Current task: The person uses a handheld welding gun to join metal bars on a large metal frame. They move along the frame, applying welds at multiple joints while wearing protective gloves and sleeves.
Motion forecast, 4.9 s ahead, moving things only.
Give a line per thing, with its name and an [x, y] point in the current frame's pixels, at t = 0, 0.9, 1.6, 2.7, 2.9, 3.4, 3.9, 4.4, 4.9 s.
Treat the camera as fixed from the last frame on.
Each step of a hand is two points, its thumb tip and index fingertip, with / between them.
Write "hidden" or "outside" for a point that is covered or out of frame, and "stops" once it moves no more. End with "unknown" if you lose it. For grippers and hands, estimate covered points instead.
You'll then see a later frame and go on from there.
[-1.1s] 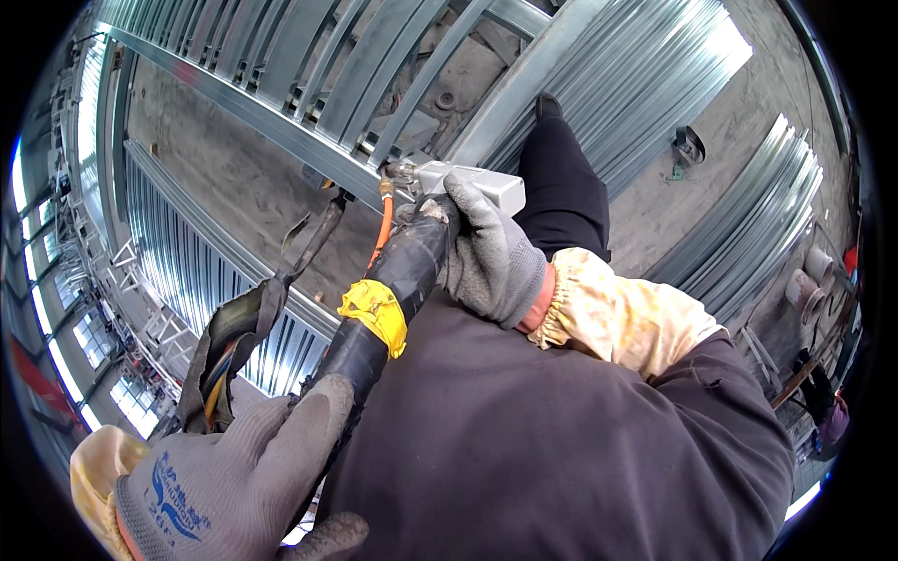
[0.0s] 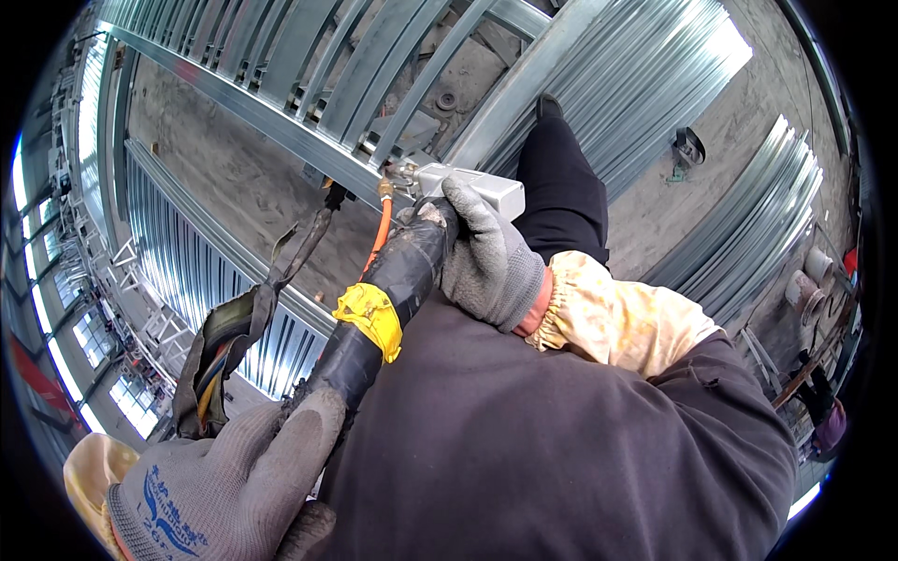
handheld welding gun with yellow tape: [401, 276] [387, 300] [365, 346] [345, 353] [351, 350] [335, 348] [189, 223] [137, 29] outside
left hand: [304, 516]/[325, 404] [319, 529]/[323, 416] [291, 532]/[302, 450] [343, 363]/[327, 330] [346, 363]/[335, 338] [314, 335]/[300, 325] [210, 243]/[200, 227] [145, 111]/[141, 103] [199, 16]/[201, 14]
right hand: [454, 177]/[419, 174] [452, 186]/[417, 181] [433, 232]/[420, 186] [362, 333]/[369, 295] [363, 335]/[373, 278] [359, 347]/[366, 301] [213, 268]/[234, 203] [264, 189]/[288, 156] [296, 163]/[326, 147]

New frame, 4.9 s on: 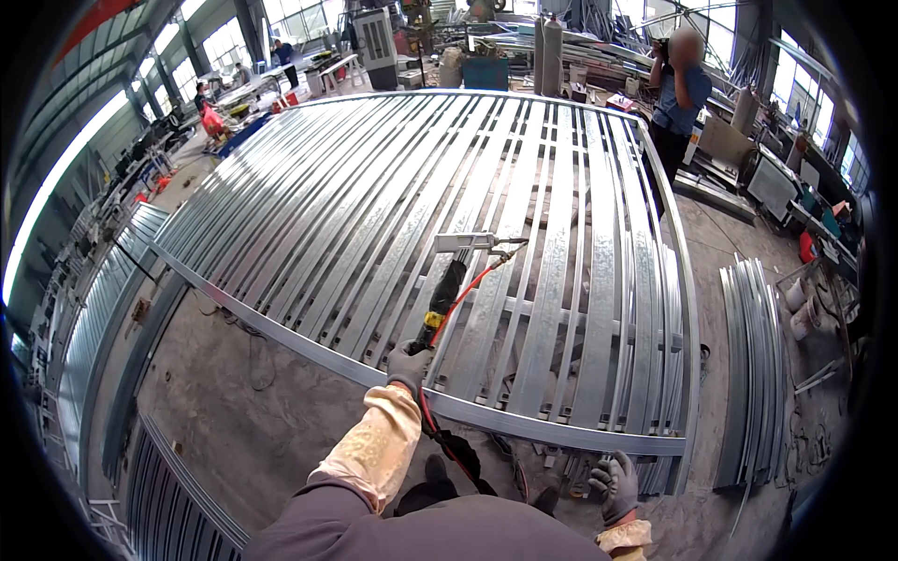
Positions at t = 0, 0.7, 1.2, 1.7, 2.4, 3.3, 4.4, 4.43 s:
handheld welding gun with yellow tape: [450, 283] [433, 284] stops
grey work glove: hidden hidden hidden hidden hidden [400, 495] [440, 398] [426, 377]
grey work glove: hidden hidden hidden hidden hidden hidden [433, 391] [417, 371]
left hand: [429, 350]/[424, 349] [420, 330]/[415, 334] [413, 329]/[399, 317] [469, 395]/[474, 373] [507, 412]/[506, 415] [416, 460]/[426, 456] [308, 356]/[328, 352] [307, 354]/[328, 346]
right hand: [608, 462]/[613, 449] [534, 482]/[548, 468] [555, 506]/[571, 490] [542, 483]/[544, 474] [487, 433]/[487, 412] [427, 488]/[453, 472] [478, 361]/[468, 369] [465, 344]/[449, 349]

